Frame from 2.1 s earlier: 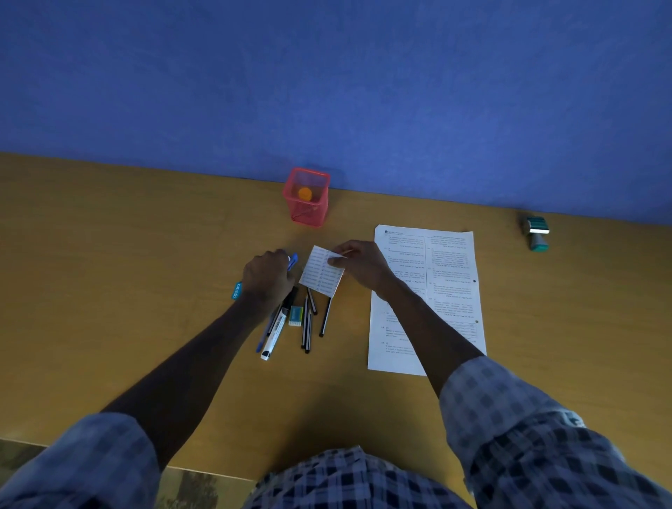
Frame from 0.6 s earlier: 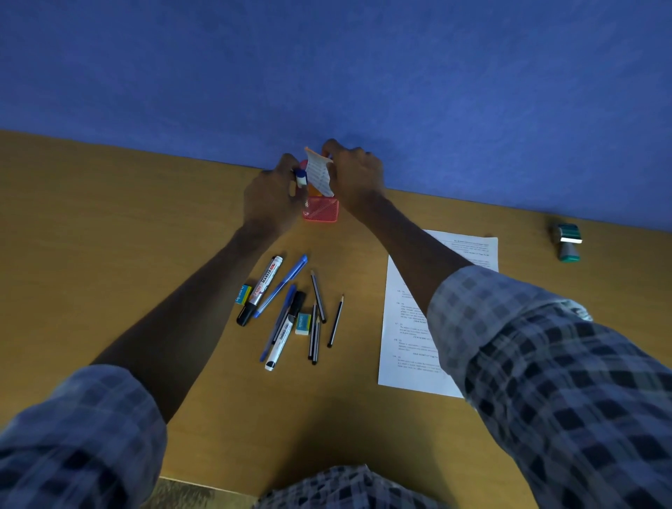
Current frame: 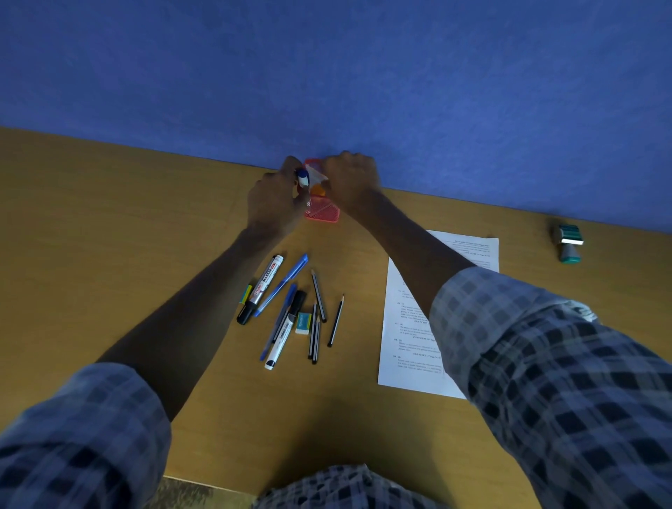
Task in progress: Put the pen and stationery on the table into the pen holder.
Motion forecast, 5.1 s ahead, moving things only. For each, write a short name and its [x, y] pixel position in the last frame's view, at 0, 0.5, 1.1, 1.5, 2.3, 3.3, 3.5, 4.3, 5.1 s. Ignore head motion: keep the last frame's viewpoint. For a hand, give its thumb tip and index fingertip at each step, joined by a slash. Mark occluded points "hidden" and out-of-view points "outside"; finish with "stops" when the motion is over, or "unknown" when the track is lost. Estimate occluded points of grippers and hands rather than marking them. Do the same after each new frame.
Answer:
small notepad with printed white back: [317, 176] [328, 186] stops
blue ballpoint pen: [284, 283] [284, 283] [306, 268] [293, 207] [305, 158] [302, 188] stops
black striped pencil: [319, 295] [319, 295] [327, 301] [330, 247] [341, 176] hidden hidden hidden hidden
white marker and blue pen bunch: [284, 327] [284, 327] [284, 327] [284, 327] [284, 327] [284, 327] [282, 337] [287, 328] [295, 114]
black striped pencil: [313, 331] [313, 331] [313, 331] [313, 331] [313, 331] [313, 331] [313, 331] [319, 308] [355, 162]
left hand: [307, 183]/[297, 166] [287, 238]/[281, 235] [306, 266]/[300, 263] [297, 206]/[296, 196] [306, 142]/[297, 132] [308, 296]/[293, 281] [304, 300]/[295, 289] [290, 287]/[290, 284] [277, 80]/[284, 65]
right hand: [322, 174]/[327, 163] [333, 213]/[334, 212] [309, 269]/[316, 267] [343, 222]/[339, 222] [356, 158]/[352, 160] [311, 294]/[321, 288] [303, 302]/[322, 290] [322, 279]/[321, 278] [379, 145]/[374, 144]

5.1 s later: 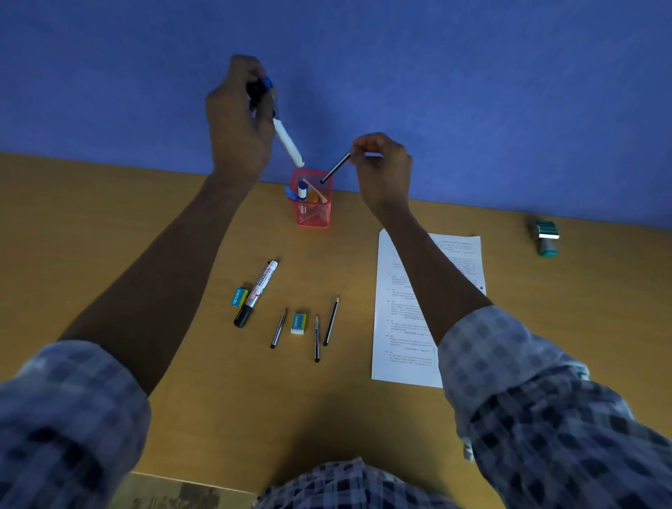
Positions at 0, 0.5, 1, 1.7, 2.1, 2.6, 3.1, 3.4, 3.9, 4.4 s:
white marker and blue pen bunch: [280, 126] [296, 165] [297, 167] [303, 171] [308, 177] [304, 182] [296, 189] stops
black striped pencil: [337, 167] [331, 173] [330, 178] [329, 180] [329, 181] [330, 181] hidden hidden hidden hidden
eraser in blue and yellow sleeve: [299, 323] [299, 323] [299, 323] [299, 323] [299, 323] [299, 323] [299, 323] [299, 323] [299, 323] [298, 308]
left hand: [263, 97]/[267, 83] [293, 141]/[294, 137] [294, 143]/[290, 139] [296, 148]/[302, 145] [305, 152]/[313, 150] [303, 157]/[312, 159] [286, 157]/[286, 145] [275, 233]/[271, 229] [262, 301]/[251, 288] [252, 296]/[251, 296]
right hand: [359, 152]/[354, 151] [345, 161]/[339, 162] [345, 163]/[339, 163] [342, 162]/[337, 164] [342, 163]/[337, 165] [343, 165]/[337, 166] [338, 172]/[338, 169] [322, 227]/[320, 227] [297, 339]/[298, 310] [291, 321]/[299, 302]

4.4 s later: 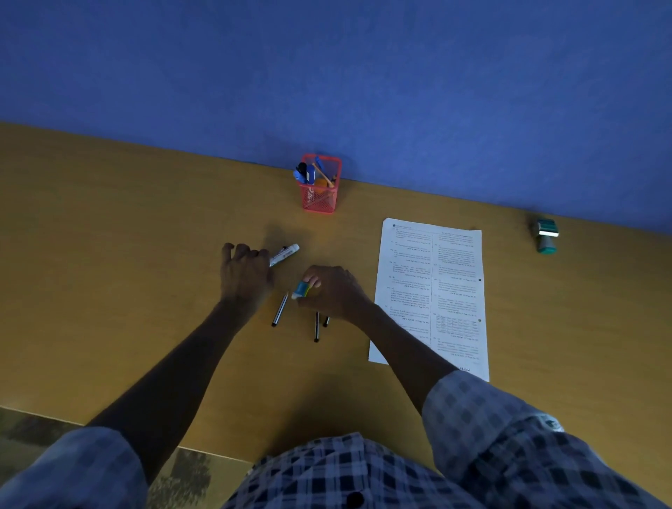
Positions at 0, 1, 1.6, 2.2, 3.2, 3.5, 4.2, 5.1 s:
white marker with black cap: [274, 259] [294, 136] [324, 169] stops
eraser in blue and yellow sleeve: [302, 290] [343, 154] hidden hidden hidden hidden hidden hidden
black striped pencil: hidden [272, 261] [272, 261] [274, 261] [263, 201] [288, 136] hidden hidden
short black striped pencil: [280, 309] [280, 309] [280, 309] [280, 309] [308, 249] [337, 172] hidden hidden
left hand: [257, 276]/[256, 275] [297, 131]/[286, 138] [308, 131]/[290, 150] [275, 261]/[273, 255] [273, 201]/[278, 204] [279, 127]/[286, 137] [309, 126]/[293, 153] [248, 286]/[243, 267]
right hand: [295, 301]/[304, 284] [344, 153]/[343, 154] [342, 158]/[344, 155] [303, 270]/[303, 264] [309, 232]/[310, 227] [348, 167]/[352, 166] [340, 163]/[352, 156] [341, 283]/[344, 278]

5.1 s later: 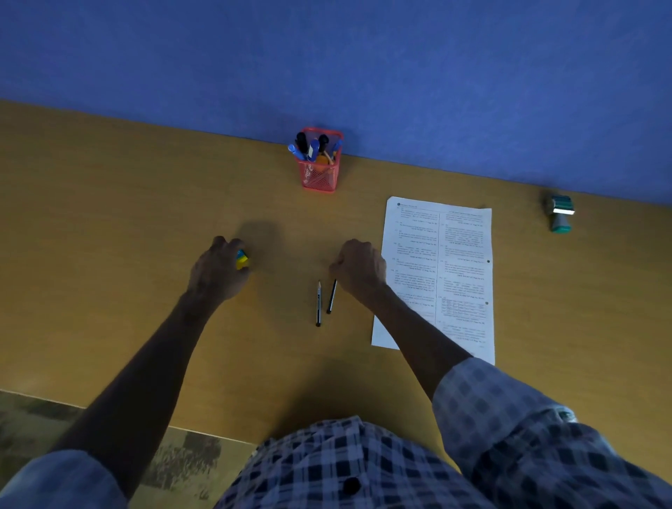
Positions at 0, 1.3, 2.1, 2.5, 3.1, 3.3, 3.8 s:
eraser in blue and yellow sleeve: [242, 259] [313, 135] hidden hidden hidden hidden hidden
black striped pencil: [333, 293] [337, 138] hidden hidden hidden hidden hidden
black striped pencil: [318, 304] [318, 304] [318, 304] [318, 304] [320, 243] [331, 172] [340, 123]
left hand: [247, 270]/[241, 250] [309, 132]/[302, 128] [319, 119]/[321, 107] [294, 142]/[291, 146] [287, 198]/[280, 189] [286, 200]/[277, 188] [290, 193]/[281, 180]
right hand: [342, 266]/[346, 260] [344, 120]/[344, 115] [338, 213]/[335, 212] [313, 278]/[322, 277] [324, 224]/[327, 219] [344, 166]/[345, 164] [356, 110]/[354, 113]

